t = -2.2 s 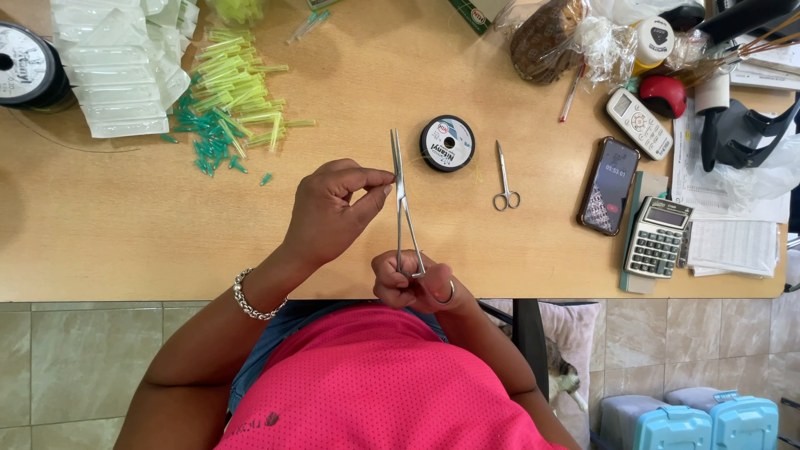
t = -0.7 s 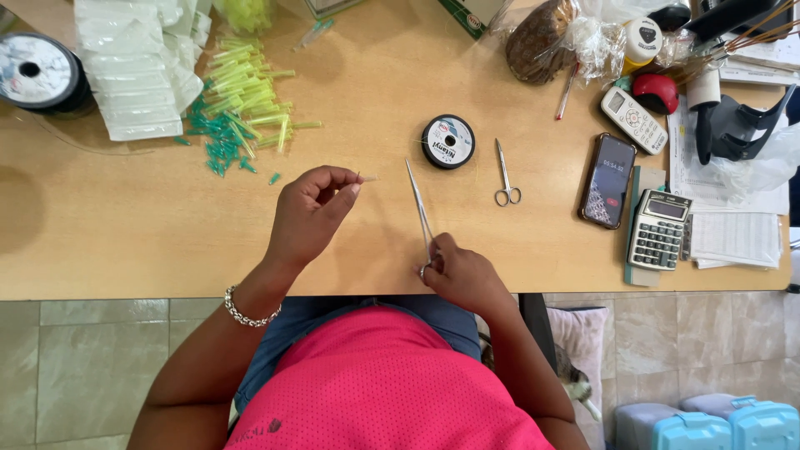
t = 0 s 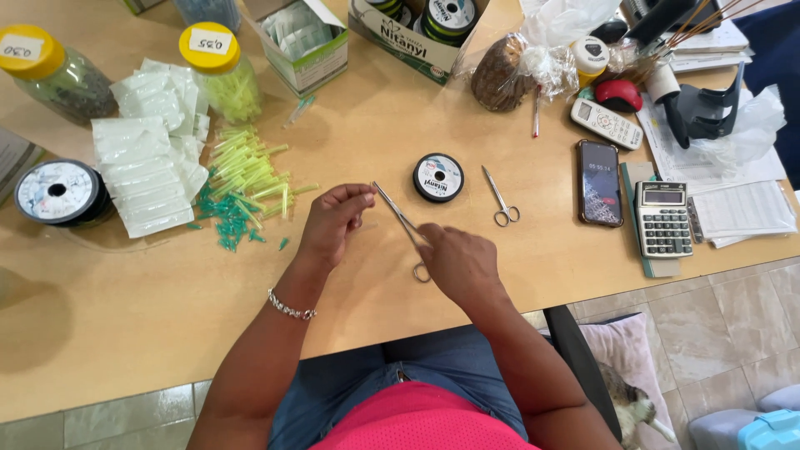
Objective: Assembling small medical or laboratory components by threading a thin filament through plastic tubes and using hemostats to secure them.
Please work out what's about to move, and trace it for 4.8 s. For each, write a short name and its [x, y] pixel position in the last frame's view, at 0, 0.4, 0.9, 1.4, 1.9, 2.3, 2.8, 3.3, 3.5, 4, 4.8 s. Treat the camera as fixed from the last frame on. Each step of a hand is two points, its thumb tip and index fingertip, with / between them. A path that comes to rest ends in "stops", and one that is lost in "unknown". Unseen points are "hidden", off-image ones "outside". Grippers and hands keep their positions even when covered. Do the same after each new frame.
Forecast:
steel hemostat forceps: [408, 226] [388, 217] stops
left hand: [372, 197]/[373, 189] [374, 206]/[375, 199] [378, 209]/[381, 200] [373, 207]/[376, 204] [375, 211]/[375, 208] [353, 189]/[356, 184] [379, 222]/[384, 207] [377, 220]/[382, 200] [358, 202]/[361, 181] [375, 222]/[380, 201] [367, 211]/[375, 194]
right hand: [422, 251]/[422, 233] [375, 172]/[375, 177] [387, 180]/[389, 183] [375, 187]/[378, 188] [376, 182]/[379, 189] [370, 196]/[374, 195] [384, 182]/[380, 182] [379, 191]/[374, 190] [377, 189]/[375, 188] [382, 187]/[380, 186] [379, 193]/[374, 194]

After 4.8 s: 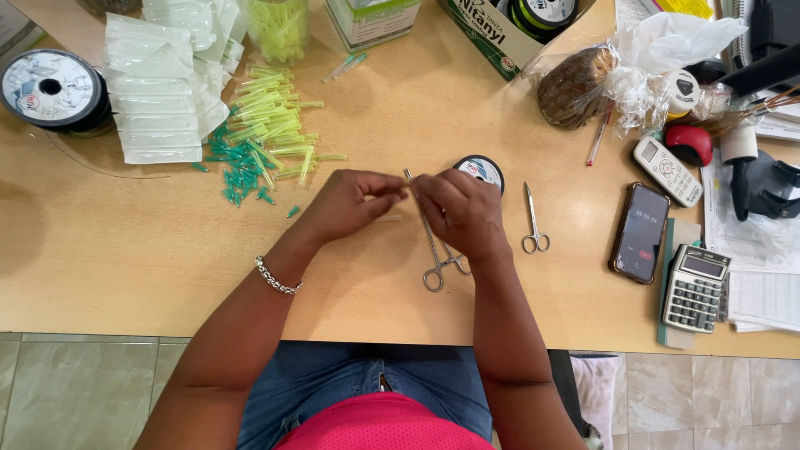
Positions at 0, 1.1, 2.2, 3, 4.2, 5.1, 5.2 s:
thin filament with needle: [408, 186] [400, 171] [405, 187] [398, 217] [406, 188] [398, 187] [397, 187]
left hand: [396, 199]/[410, 182] [396, 175]/[400, 157] [402, 206]/[396, 181] [398, 227]/[400, 200] [401, 193]/[404, 191] stops
right hand: [420, 185]/[413, 185] [410, 176]/[408, 176] [409, 198]/[410, 154] [403, 217]/[400, 212] [410, 186]/[413, 188] [402, 194]/[396, 181] [402, 193]/[396, 183]

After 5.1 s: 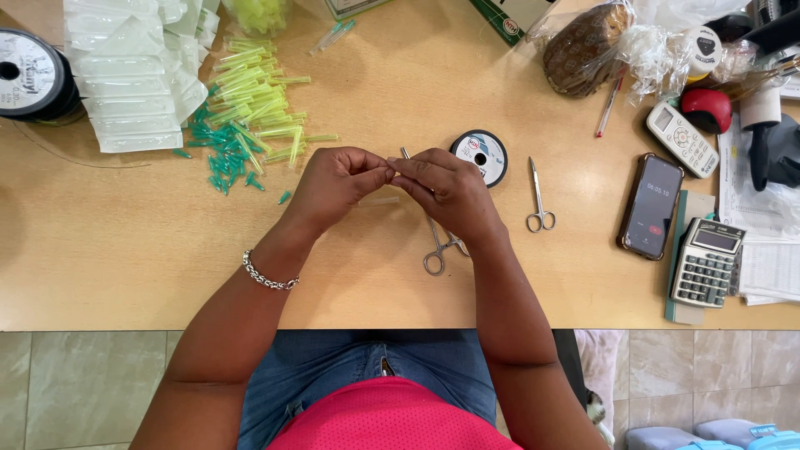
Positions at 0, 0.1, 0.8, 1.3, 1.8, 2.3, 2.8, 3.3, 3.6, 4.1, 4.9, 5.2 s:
left hand: [392, 176]/[393, 175] [394, 174]/[394, 174] [389, 200]/[386, 194] [391, 165]/[390, 162] [393, 166]/[393, 165] [393, 169]/[394, 171] [389, 164]/[402, 160] [391, 180]/[395, 182] [394, 182]/[396, 184] [395, 177]/[399, 184] [398, 177]/[402, 174] [394, 178]/[395, 176]
right hand: [397, 176]/[389, 162] [396, 176]/[389, 165] [423, 156]/[422, 157] [415, 158]/[414, 160] [407, 163]/[406, 163] [402, 173]/[401, 159] [415, 166]/[414, 148] [402, 182]/[403, 165] [402, 183]/[404, 169] [403, 178]/[404, 170] [405, 175]/[406, 169] [399, 178]/[402, 171]

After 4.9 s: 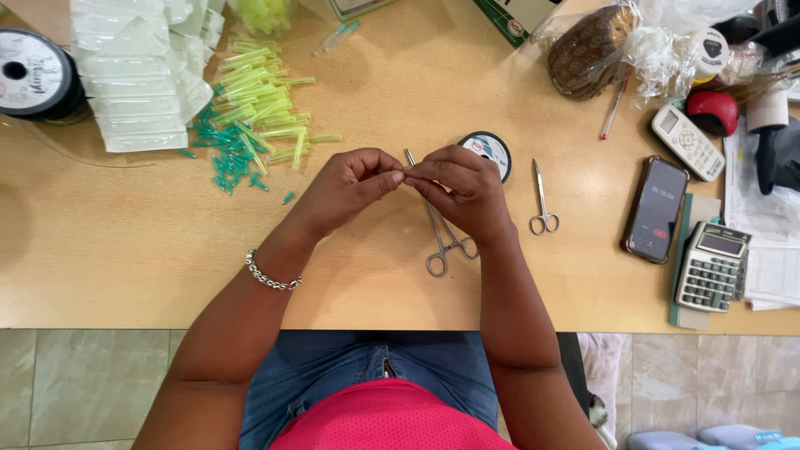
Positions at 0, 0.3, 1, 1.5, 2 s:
left hand: [401, 179]/[405, 177] [398, 180]/[399, 178] [398, 176]/[411, 159] [396, 173]/[407, 146] [394, 170]/[404, 145]
right hand: [408, 177]/[409, 171] [402, 180]/[405, 173] [413, 166]/[416, 155] [409, 163]/[409, 157] [410, 159]/[410, 157]

